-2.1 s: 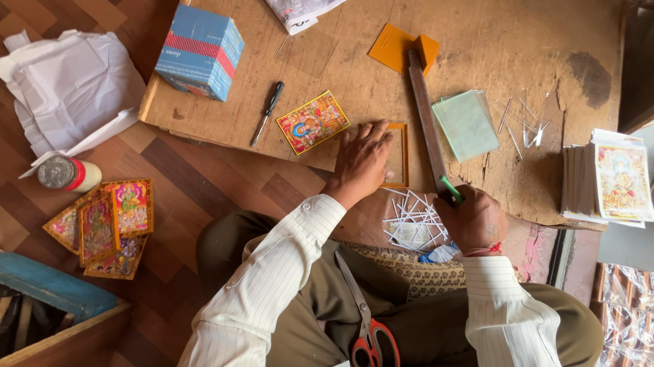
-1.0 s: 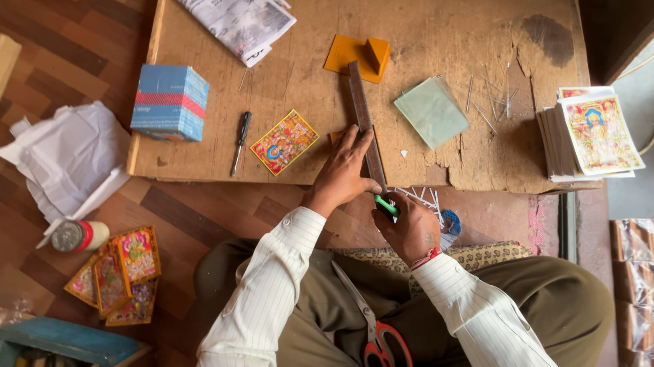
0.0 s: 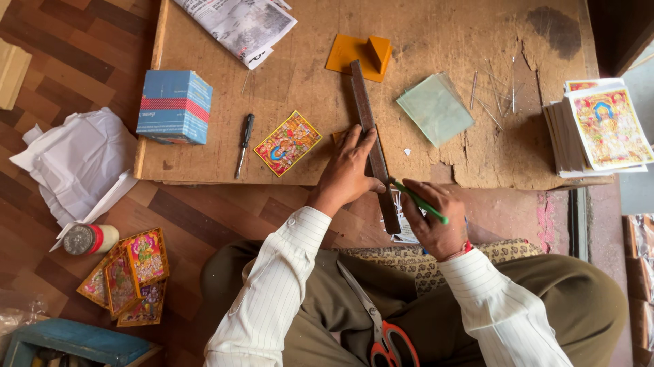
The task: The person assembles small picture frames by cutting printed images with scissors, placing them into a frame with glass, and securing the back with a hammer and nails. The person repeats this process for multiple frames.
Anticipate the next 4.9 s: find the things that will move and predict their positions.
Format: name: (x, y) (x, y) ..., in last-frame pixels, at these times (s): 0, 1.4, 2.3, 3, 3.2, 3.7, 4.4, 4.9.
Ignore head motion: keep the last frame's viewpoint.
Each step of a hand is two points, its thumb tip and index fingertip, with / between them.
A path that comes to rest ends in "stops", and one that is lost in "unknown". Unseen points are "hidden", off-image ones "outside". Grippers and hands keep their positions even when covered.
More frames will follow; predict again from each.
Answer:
long dark metal straightedge: (374, 148) (371, 147) (373, 147) (397, 122) (391, 118) stops
green pen-shaped cutter: (420, 201) (395, 127) (415, 194) (408, 178) (409, 171) (417, 178) (497, 133) (442, 157)
small orange picture frame: (358, 159) (350, 156) (352, 159) (355, 159) (357, 161) (354, 153) (350, 145) (371, 163)
left hand: (383, 190)/(371, 129) (380, 189)/(370, 128) (382, 189)/(369, 128) (353, 186)/(336, 167) (355, 184)/(337, 166) (348, 170)/(346, 163) (341, 162)/(341, 156) (346, 158)/(354, 155)
right hand: (408, 192)/(407, 179) (383, 125)/(381, 124) (402, 189)/(401, 187) (397, 178)/(408, 172) (390, 177)/(394, 180) (393, 173)/(391, 182) (455, 135)/(460, 130) (424, 139)/(413, 147)

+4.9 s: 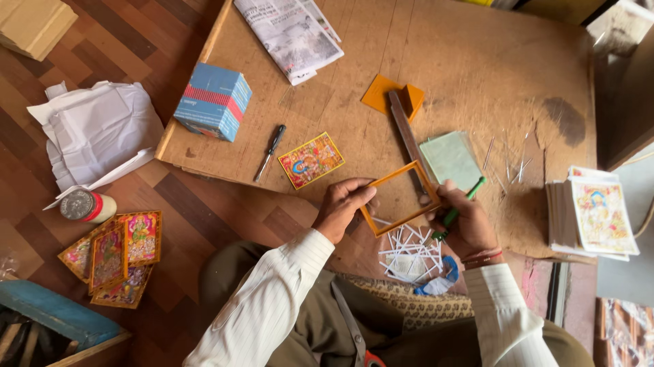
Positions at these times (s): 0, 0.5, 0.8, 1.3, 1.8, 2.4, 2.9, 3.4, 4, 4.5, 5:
green pen-shaped cutter: (459, 208) (453, 212) (447, 215) (439, 208) (431, 209) (430, 211) (434, 218) (435, 217) (418, 208) (385, 216) (382, 223)
small orange picture frame: (399, 199) (392, 189) (391, 191) (379, 194) (373, 198) (369, 194) stops
colourful deity print with white back: (312, 160) (312, 160) (312, 160) (312, 160) (314, 158) (312, 163) (373, 167) (386, 189) (371, 193) (369, 191) (364, 189)
left hand: (371, 188)/(377, 186) (370, 198)/(371, 182) (368, 196)/(369, 186) (356, 186)/(350, 179) (315, 167)/(307, 149) (297, 162)/(288, 148) (357, 180)/(366, 171) (335, 173)/(331, 159) (346, 191)/(341, 175) (345, 190)/(340, 169) (362, 200)/(375, 188)
right hand: (446, 188)/(433, 192) (432, 195)/(426, 195) (421, 204)/(422, 201) (411, 207)/(411, 205) (404, 210)/(407, 206) (404, 210)/(407, 201) (424, 197)/(411, 197) (415, 201)/(409, 203) (392, 206)/(394, 212) (376, 219)/(387, 199) (386, 229)/(387, 210)

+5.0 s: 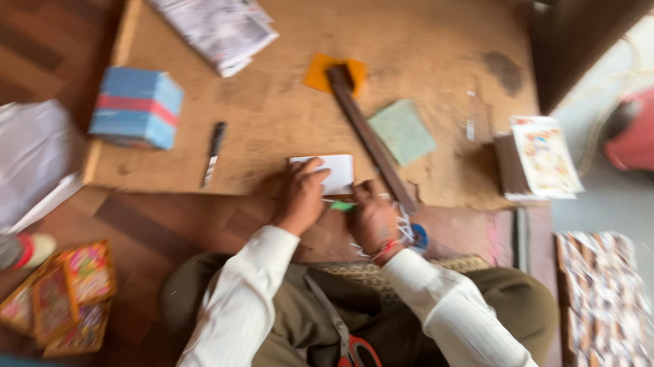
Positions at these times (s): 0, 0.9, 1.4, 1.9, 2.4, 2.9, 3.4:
green pen-shaped cutter: (344, 206) (326, 249) stops
small orange picture frame: (321, 176) (295, 174) (289, 174) (305, 179) (305, 179) (308, 178) (318, 167)
orange frame backing with stand: (334, 75) (327, 75) (362, 12) (309, 179) (309, 175) (316, 176) (323, 166)
left hand: (319, 187)/(330, 172) (287, 156)/(280, 147) (272, 150)/(267, 146) (272, 164)/(275, 162) (279, 167)/(282, 164) (286, 170)/(283, 162) (297, 169)/(282, 154)
right hand: (349, 211)/(346, 192) (357, 93)/(348, 59) (383, 49)/(387, 13) (342, 185)/(333, 153) (336, 182)/(325, 152) (347, 188)/(352, 159) (361, 177)/(360, 170)

